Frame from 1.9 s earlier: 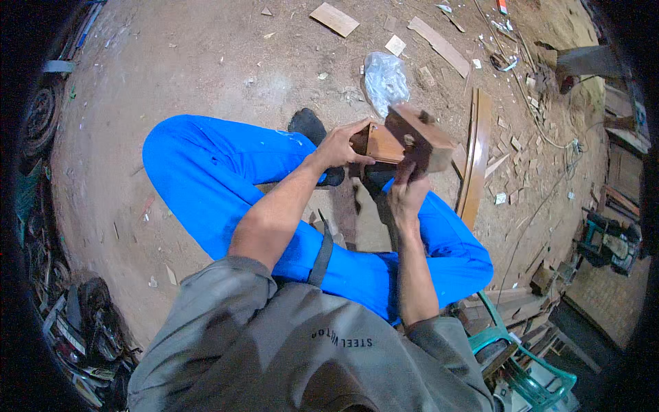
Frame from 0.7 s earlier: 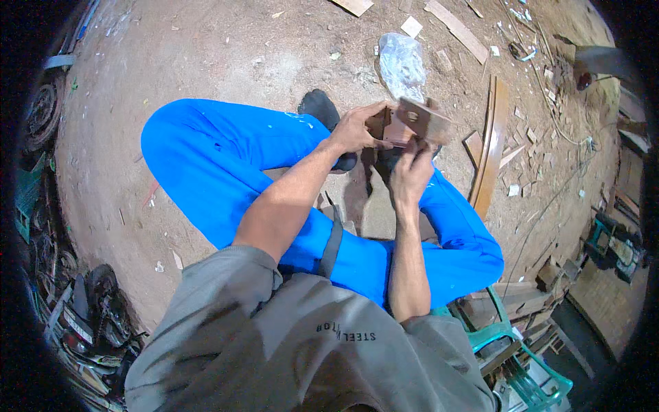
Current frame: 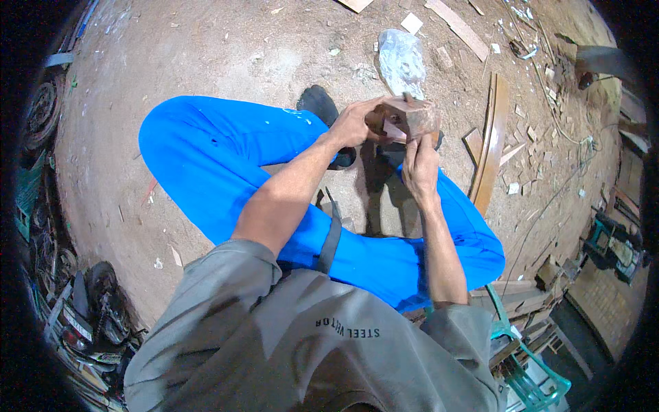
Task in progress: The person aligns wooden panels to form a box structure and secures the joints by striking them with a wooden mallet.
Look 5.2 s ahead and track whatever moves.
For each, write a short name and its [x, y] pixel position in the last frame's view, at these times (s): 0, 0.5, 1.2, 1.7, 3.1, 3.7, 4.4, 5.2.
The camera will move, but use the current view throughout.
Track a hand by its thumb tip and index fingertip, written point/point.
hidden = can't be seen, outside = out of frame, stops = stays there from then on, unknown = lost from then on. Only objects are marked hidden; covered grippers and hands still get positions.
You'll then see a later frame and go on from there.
wooden mallet: [410, 118] [414, 145] [440, 150] [439, 155] [401, 114] [428, 121] [448, 167] [422, 132]
wooden box assembly: [387, 126] [407, 117] [407, 103] [387, 127] [377, 143] [370, 150] [368, 147] [385, 152]
left hand: [384, 135]/[391, 101] [387, 134]/[386, 91] [401, 70]/[400, 58] [395, 84]/[391, 84] [380, 121]/[371, 118] [379, 116]/[374, 116] [383, 119]/[378, 114] [373, 153]/[385, 130]
right hand: [411, 143]/[417, 143] [417, 166]/[412, 169] [436, 170]/[424, 177] [435, 176]/[426, 183] [405, 132]/[407, 133] [429, 140]/[423, 146] [446, 191]/[437, 190] [416, 154]/[419, 157]

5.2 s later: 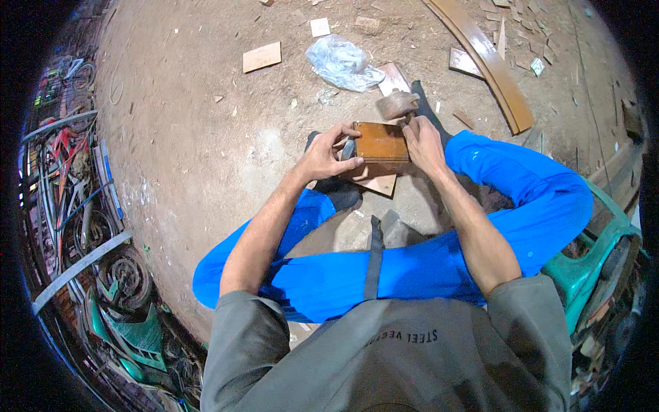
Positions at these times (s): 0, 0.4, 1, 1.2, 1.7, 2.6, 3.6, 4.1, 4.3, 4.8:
wooden mallet: [397, 105] [397, 109] [394, 121] [381, 124] [382, 126] [370, 119] [367, 102] [410, 118] [363, 112] [371, 124]
wooden box assembly: [378, 149] [377, 153] [375, 159] [365, 160] [366, 160] [367, 151] [364, 144] [369, 143] [362, 141] [362, 143]
left hand: [363, 161]/[359, 134] [354, 165]/[346, 131] [359, 180]/[358, 133] [353, 177]/[346, 131] [350, 177]/[347, 131] [353, 168]/[345, 124] [354, 162]/[341, 120] stops
right hand: [408, 127]/[416, 125] [408, 135]/[416, 130] [407, 144]/[413, 138] [395, 145]/[402, 137] [397, 145]/[405, 140] [383, 149]/[384, 143] [369, 133]/[377, 134] [373, 150]/[377, 151] [367, 139]/[373, 138] [370, 158]/[376, 155]

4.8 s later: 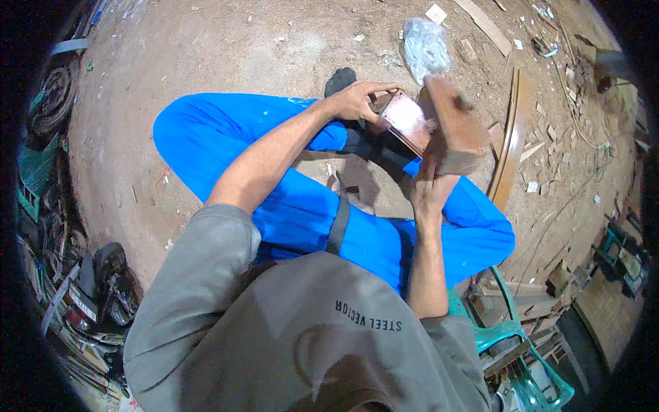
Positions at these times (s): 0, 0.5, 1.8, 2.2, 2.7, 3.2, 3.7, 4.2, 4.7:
wooden mallet: [453, 126] [376, 156] [431, 114] [439, 114] [406, 120] [395, 111] [423, 102] [430, 129] [448, 111]
wooden box assembly: [405, 122] [410, 122] [402, 118] [407, 117] [426, 120] [419, 120] [408, 125] [415, 102] [423, 115]
left hand: [387, 127]/[403, 86] [387, 122]/[401, 87] [389, 120]/[392, 94] [397, 96]/[398, 88] [400, 90]/[399, 80] [399, 107]/[398, 93] [392, 87]/[401, 89] [402, 84]/[415, 80] [417, 83]/[421, 78]
right hand: [430, 146]/[428, 146] [395, 173]/[406, 159] [440, 134]/[443, 134] [445, 137]/[443, 142] [420, 140]/[431, 141] [409, 134]/[422, 129] [429, 124]/[436, 123] [438, 147]/[441, 154] [450, 135]/[450, 137]

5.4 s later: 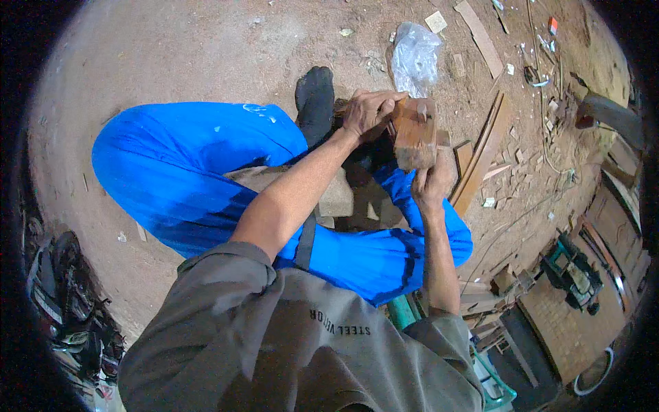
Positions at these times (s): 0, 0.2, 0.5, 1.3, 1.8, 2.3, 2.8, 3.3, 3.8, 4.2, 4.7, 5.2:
wooden mallet: [416, 133] [439, 131] [441, 120] [452, 144] [428, 174] [413, 140] [422, 146] [415, 144] [414, 145] [412, 145] [415, 146] [426, 149]
wooden box assembly: [391, 129] [405, 133] [407, 130] [400, 138] [382, 145] [375, 134] [376, 143] stops
left hand: [399, 102]/[407, 98] [403, 97]/[409, 95] [406, 100]/[410, 98] [390, 102]/[399, 99] [373, 118]/[384, 105] [370, 109]/[377, 100] [368, 112]/[378, 100] [365, 113]/[377, 104] [352, 114]/[344, 113] [346, 117]/[346, 112] [350, 116]/[349, 115] [351, 117]/[350, 118]
right hand: [427, 156]/[432, 146] [435, 155]/[432, 148] [439, 143]/[438, 139] [449, 170]/[428, 177] [423, 179]/[397, 166] [403, 160]/[378, 159] [406, 165]/[404, 165] [398, 166]/[396, 168] [397, 167]/[397, 167] [396, 167]/[398, 168] [401, 166]/[404, 166] [410, 169]/[414, 169]

